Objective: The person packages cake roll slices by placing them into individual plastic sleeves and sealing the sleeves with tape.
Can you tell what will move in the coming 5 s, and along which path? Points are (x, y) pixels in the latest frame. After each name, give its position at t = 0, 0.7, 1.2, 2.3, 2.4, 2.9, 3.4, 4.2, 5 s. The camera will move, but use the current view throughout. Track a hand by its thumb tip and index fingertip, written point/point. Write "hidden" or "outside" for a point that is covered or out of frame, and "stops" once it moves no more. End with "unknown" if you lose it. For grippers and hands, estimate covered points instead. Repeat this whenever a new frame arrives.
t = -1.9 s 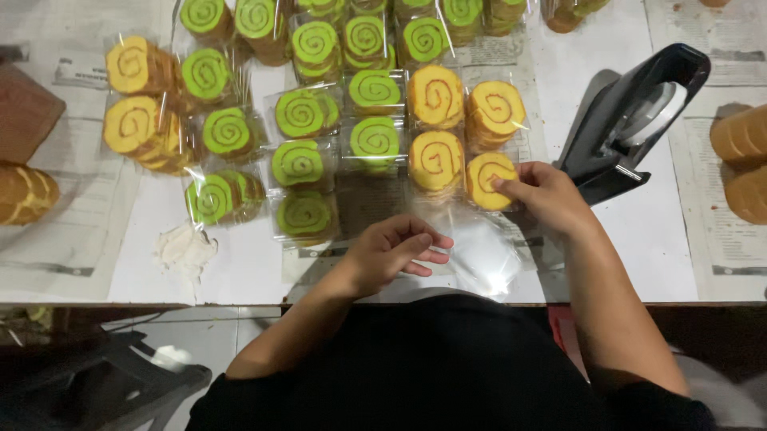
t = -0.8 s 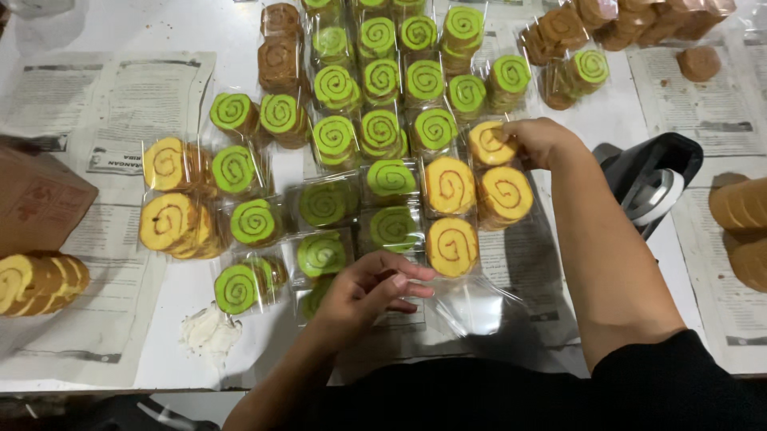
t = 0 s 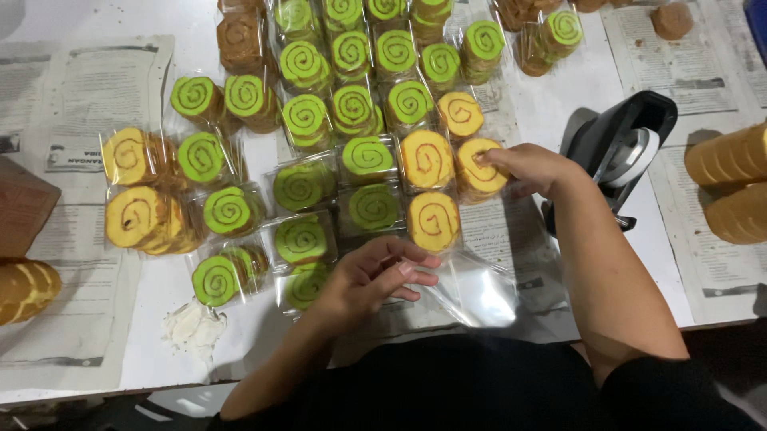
wrapped yellow cake slice pack: (482, 166) (488, 160) (460, 104) stops
wrapped yellow cake slice pack: hidden hidden (477, 173) (543, 131) (544, 105) (504, 99) (509, 103) stops
wrapped yellow cake slice pack: (427, 159) (427, 159) (427, 159) (427, 159) (427, 159) (427, 159) (427, 159) (426, 161) (535, 65)
left hand: (410, 265)/(423, 257) (405, 267)/(419, 260) (397, 261)/(411, 255) (406, 265)/(422, 258) (408, 265)/(421, 260) (399, 258)/(406, 254) (403, 266)/(409, 260) (408, 187)/(403, 168) (418, 194)/(413, 172)
right hand: (485, 154)/(498, 163) (496, 156)/(507, 154) (469, 105)/(478, 104) (532, 124)/(562, 119) (542, 99)/(568, 92) (511, 87)/(519, 100) (524, 82)/(521, 82) (433, 163)/(446, 163) (546, 71)/(545, 71)

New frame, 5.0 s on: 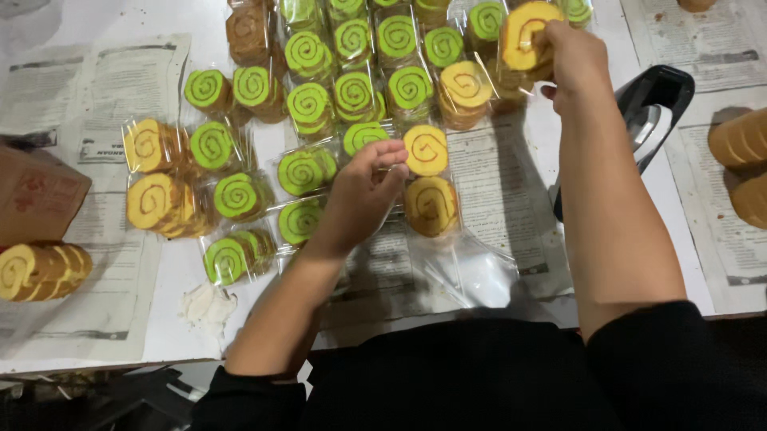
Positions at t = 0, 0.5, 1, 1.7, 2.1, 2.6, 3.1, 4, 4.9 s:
wrapped yellow cake slice pack: (531, 37) (504, 62) stops
wrapped yellow cake slice pack: (430, 204) (430, 204) (430, 204) (429, 205) (502, 159) (489, 136) (474, 151) stops
wrapped yellow cake slice pack: hidden hidden hidden hidden (432, 205) (432, 205) (432, 205) (511, 182) (512, 129)
left hand: (405, 168)/(403, 148) (396, 176)/(396, 162) (416, 205)/(414, 192) (414, 213)/(412, 195) (404, 209)/(403, 193) (401, 199)/(397, 184) (410, 207)/(408, 190) (418, 227)/(422, 212) (437, 239)/(439, 222)
right hand: (542, 42)/(542, 43) (519, 64)/(530, 68) (455, 178)/(460, 185) (417, 222)/(440, 192) (516, 156)/(517, 152) (507, 134)/(506, 127) (487, 148)/(508, 134) (521, 192)/(527, 173) (517, 122)/(527, 125)

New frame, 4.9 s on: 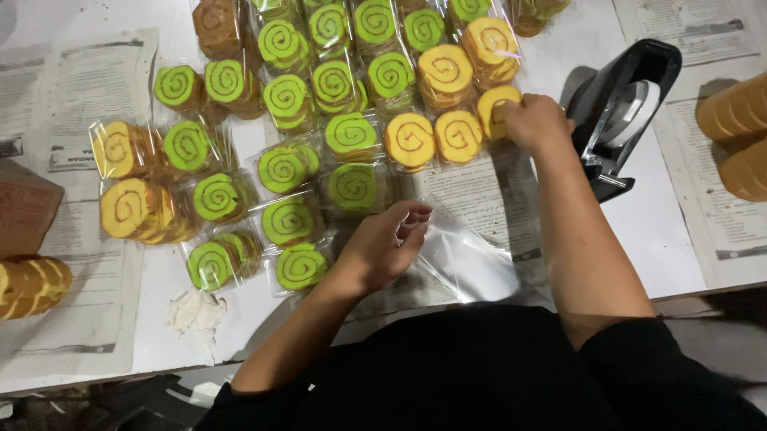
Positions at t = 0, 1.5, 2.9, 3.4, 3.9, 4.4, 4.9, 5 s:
bundle of clear plastic sleeves: (466, 260) (506, 200) (570, 223) (577, 221) (568, 215) stops
black tape dispenser: (618, 119) (618, 119) (618, 119) (620, 111) (621, 135) (594, 142) stops
left hand: (427, 229)/(429, 211) (504, 217)/(494, 174) (555, 232)/(550, 240) (552, 225)/(533, 205) (547, 219)/(527, 189) (327, 280)/(330, 274) (254, 273)/(245, 254) (255, 251)/(241, 228)
right hand: (505, 104)/(514, 106) (503, 220)/(527, 187) (629, 206)/(705, 184) (638, 155)/(692, 145) (619, 191)/(663, 183) (416, 270)/(414, 254) (302, 233)/(290, 206) (300, 243)/(282, 204)

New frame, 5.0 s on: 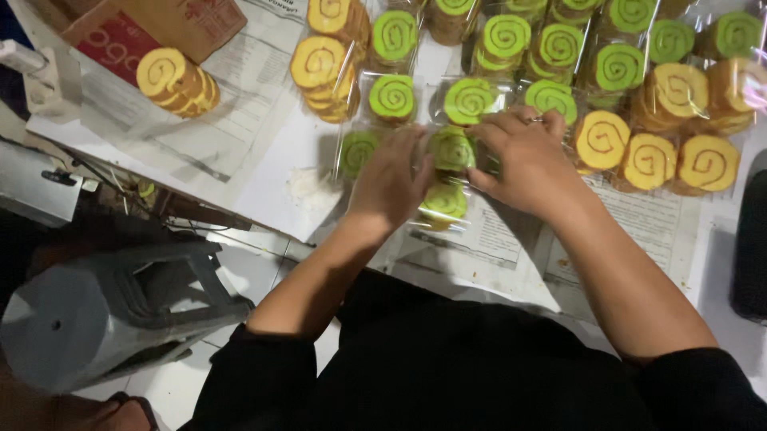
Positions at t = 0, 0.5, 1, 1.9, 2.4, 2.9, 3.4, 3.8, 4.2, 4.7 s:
stack of wrapped yellow cake slices: (321, 67) (321, 67) (321, 67) (313, 69) (304, 73) (285, 27) (636, 55) (746, 144) (715, 145) (666, 111)
left hand: (432, 161)/(426, 134) (409, 109)/(407, 98) (296, 33)/(306, 57) (300, 46)/(313, 70) (291, 55)/(305, 83) (270, 21)/(275, 52) (646, 30)/(611, 51) outside/(733, 163) (745, 133)/(709, 163) (678, 100)/(651, 128)
right hand: (467, 176)/(469, 132) (465, 89)/(464, 57) (313, 25)/(322, 41) (281, 51)/(318, 63) (257, 52)/(286, 70) (245, 16)/(264, 26) (635, 56)/(634, 69) (746, 145)/(729, 148) (723, 144)/(707, 148) (672, 109)/(672, 135)

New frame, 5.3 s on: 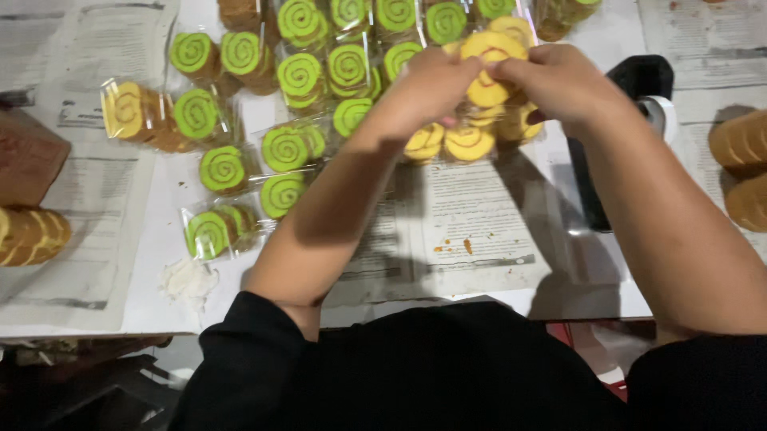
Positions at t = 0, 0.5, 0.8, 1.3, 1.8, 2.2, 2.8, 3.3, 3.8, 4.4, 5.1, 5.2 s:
stack of wrapped yellow cake slices: (490, 69) (531, 102) (537, 95) (521, 80) (489, 106) (537, 111) (529, 109) stops
left hand: (481, 64)/(481, 84) (535, 98)/(521, 111) (537, 88)/(529, 95) (521, 74)/(518, 85) (477, 87)/(460, 63) (531, 86)/(530, 98) (493, 148)/(483, 120) (137, 121)/(150, 105) (87, 95)/(119, 119) (94, 83)/(127, 106) stops
right hand: (494, 68)/(496, 82) (539, 96)/(550, 113) (548, 88)/(551, 107) (531, 72)/(533, 90) (501, 101)/(506, 96) (551, 100)/(555, 114) (521, 111)/(548, 80) (218, 133)/(229, 129) (74, 114)/(80, 123) (89, 135)/(93, 138) (89, 158)/(92, 157) (94, 155)/(89, 155)

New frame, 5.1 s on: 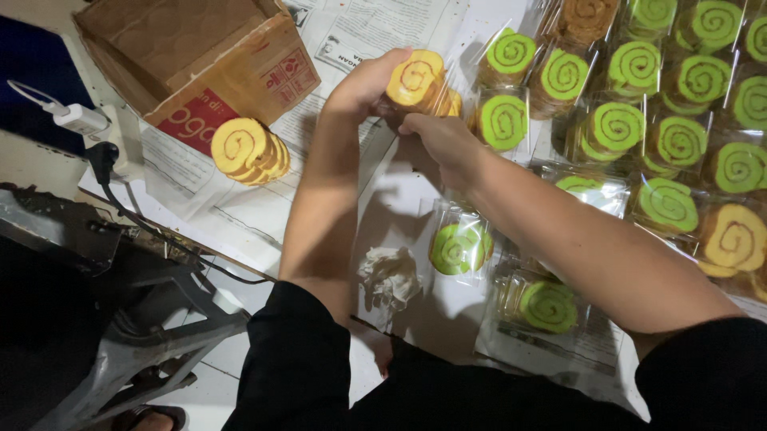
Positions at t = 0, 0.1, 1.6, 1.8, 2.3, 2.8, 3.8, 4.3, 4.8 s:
stack of wrapped yellow cake slices: (416, 81) (419, 82) (409, 76) (447, 69) outside (734, 327) (726, 320) (729, 313) (707, 298)
left hand: (411, 48)/(415, 77) (414, 49)/(418, 79) (402, 59)/(409, 54) (426, 25)/(437, 51) outside outside/(700, 288) outside/(705, 313) outside/(728, 324) (726, 386)/(658, 320)
right hand: (403, 131)/(398, 128) (409, 130)/(401, 127) (426, 64)/(420, 83) (491, 65)/(460, 82) outside outside/(733, 333) (747, 365)/(741, 327) (714, 358)/(758, 326) (685, 356)/(728, 318)

